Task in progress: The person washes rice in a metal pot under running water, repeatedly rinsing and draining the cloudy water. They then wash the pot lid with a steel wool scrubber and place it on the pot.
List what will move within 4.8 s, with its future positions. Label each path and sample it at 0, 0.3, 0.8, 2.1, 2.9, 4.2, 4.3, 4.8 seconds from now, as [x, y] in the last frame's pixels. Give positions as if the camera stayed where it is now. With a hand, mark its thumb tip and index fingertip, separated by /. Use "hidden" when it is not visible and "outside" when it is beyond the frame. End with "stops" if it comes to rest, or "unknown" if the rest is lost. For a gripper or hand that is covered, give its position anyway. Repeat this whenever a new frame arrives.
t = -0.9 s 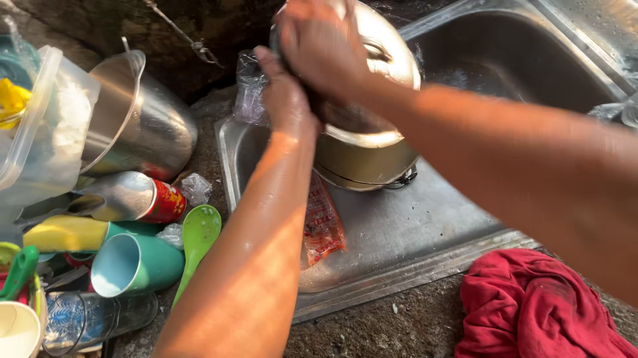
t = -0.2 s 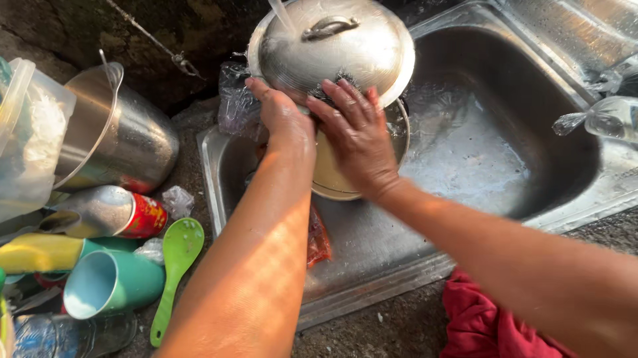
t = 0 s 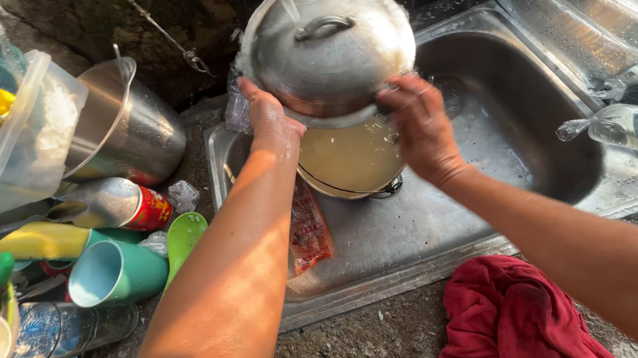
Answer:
round steel pot lid: [328, 55] [340, 57] [254, 80] [342, 81] [392, 182] outside outside outside
left hand: [239, 81]/[268, 78] [240, 55]/[277, 69] [168, 72]/[196, 73] outside [286, 157]/[296, 145] outside outside outside
right hand: [393, 115]/[377, 94] [442, 71]/[434, 60] [341, 53]/[335, 50] [423, 31]/[403, 30] [527, 118]/[485, 121] outside/[457, 298] unknown

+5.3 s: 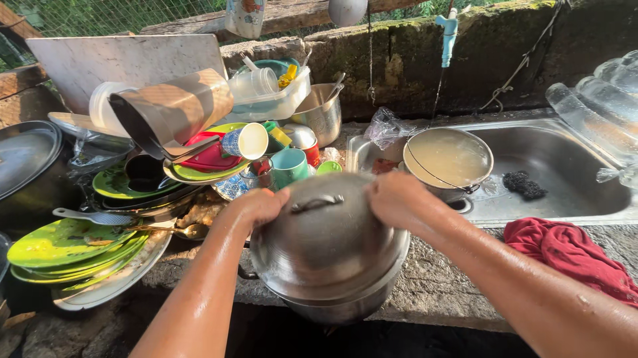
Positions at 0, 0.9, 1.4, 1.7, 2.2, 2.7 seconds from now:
round steel pot lid: [327, 235] [336, 237] [336, 237] [338, 237] [339, 247] [353, 296]
large metal pot with black side handles: [329, 273] [329, 273] [329, 273] [333, 264] [332, 265] [342, 282]
left hand: [291, 190]/[277, 203] [269, 195]/[256, 181] [261, 233]/[228, 235] [252, 235]/[260, 240] [243, 251]/[256, 265] [225, 324]/[247, 339]
right hand: [376, 198]/[385, 192] [416, 178]/[418, 168] [417, 175]/[413, 168] [419, 175]/[411, 170] [421, 181]/[415, 173] [434, 207]/[436, 194]

